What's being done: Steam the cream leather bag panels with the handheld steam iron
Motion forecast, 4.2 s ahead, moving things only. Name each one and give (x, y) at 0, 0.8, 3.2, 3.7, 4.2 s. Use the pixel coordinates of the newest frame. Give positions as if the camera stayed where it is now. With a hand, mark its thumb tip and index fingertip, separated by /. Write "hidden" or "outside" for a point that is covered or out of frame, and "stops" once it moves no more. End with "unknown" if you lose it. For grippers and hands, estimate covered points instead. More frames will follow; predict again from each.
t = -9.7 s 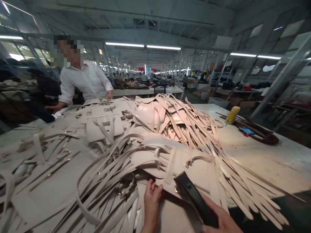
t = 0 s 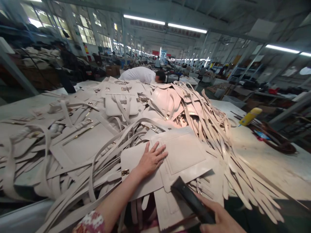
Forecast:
black handheld steam iron with hose: (192, 202) (176, 175) hidden (174, 158) (191, 134)
cream leather bag panel with straps: (168, 159) (164, 155) (133, 96) stops
cream leather bag panel with straps: (199, 188) (199, 188) (199, 188) (187, 162) (177, 158)
left hand: (163, 160)/(168, 154) (156, 159)/(163, 145) (140, 131)/(139, 131) (158, 160)/(160, 158) (173, 160)/(170, 164)
right hand: (202, 228)/(189, 195) (177, 194)/(177, 173) unknown

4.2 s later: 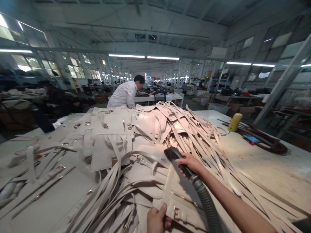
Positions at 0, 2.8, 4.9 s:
black handheld steam iron with hose: (181, 163) hidden outside
cream leather bag panel with straps: (177, 191) (174, 194) (185, 216)
left hand: (168, 202)/(166, 209) (176, 215)/(179, 216) (195, 207)/(192, 182)

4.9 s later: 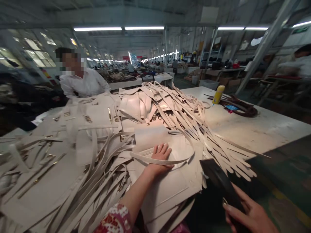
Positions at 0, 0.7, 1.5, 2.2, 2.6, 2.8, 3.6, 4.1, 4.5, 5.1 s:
black handheld steam iron with hose: (221, 186) (211, 167) (168, 156) (180, 162) (179, 162) (180, 161) (167, 164) (182, 152) (181, 152) (140, 167)
cream leather bag panel with straps: (163, 172) (164, 168) (154, 161) (156, 165) (157, 163) (156, 165) (154, 163) (157, 163) (158, 163) (154, 165)
left hand: (172, 165)/(171, 149) (171, 169)/(172, 155) (167, 171)/(170, 174) (165, 155)/(166, 158) (159, 144)/(161, 147) (158, 154)/(159, 156) (158, 171)/(164, 167) (157, 173)/(164, 162) (157, 175)/(163, 163) (161, 189)/(166, 176)
right hand: (224, 201)/(225, 184) (203, 169)/(210, 159) (169, 163)/(166, 153) (177, 169)/(182, 157) (178, 170)/(182, 157) (178, 169)/(183, 156) (169, 169)/(166, 157) (179, 151)/(182, 151) (182, 154)/(180, 150) (143, 177)/(137, 168)

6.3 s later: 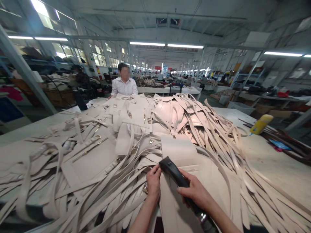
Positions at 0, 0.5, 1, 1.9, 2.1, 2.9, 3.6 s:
black handheld steam iron with hose: (177, 176) (182, 173) (180, 186) (212, 195) (207, 179) (213, 187) (216, 188)
cream leather bag panel with straps: (184, 181) (185, 183) (184, 184) (185, 189) (182, 182) (184, 182) (186, 183)
left hand: (162, 167)/(162, 164) (161, 172)/(163, 171) (161, 172)/(163, 170) (166, 169)/(163, 165) (167, 169)/(165, 169) unknown
right hand: (179, 189)/(173, 168) (184, 190)/(179, 166) (186, 205)/(177, 178) (213, 207)/(209, 186) (207, 187)/(206, 172) (213, 194)/(214, 183) (217, 199)/(218, 185)

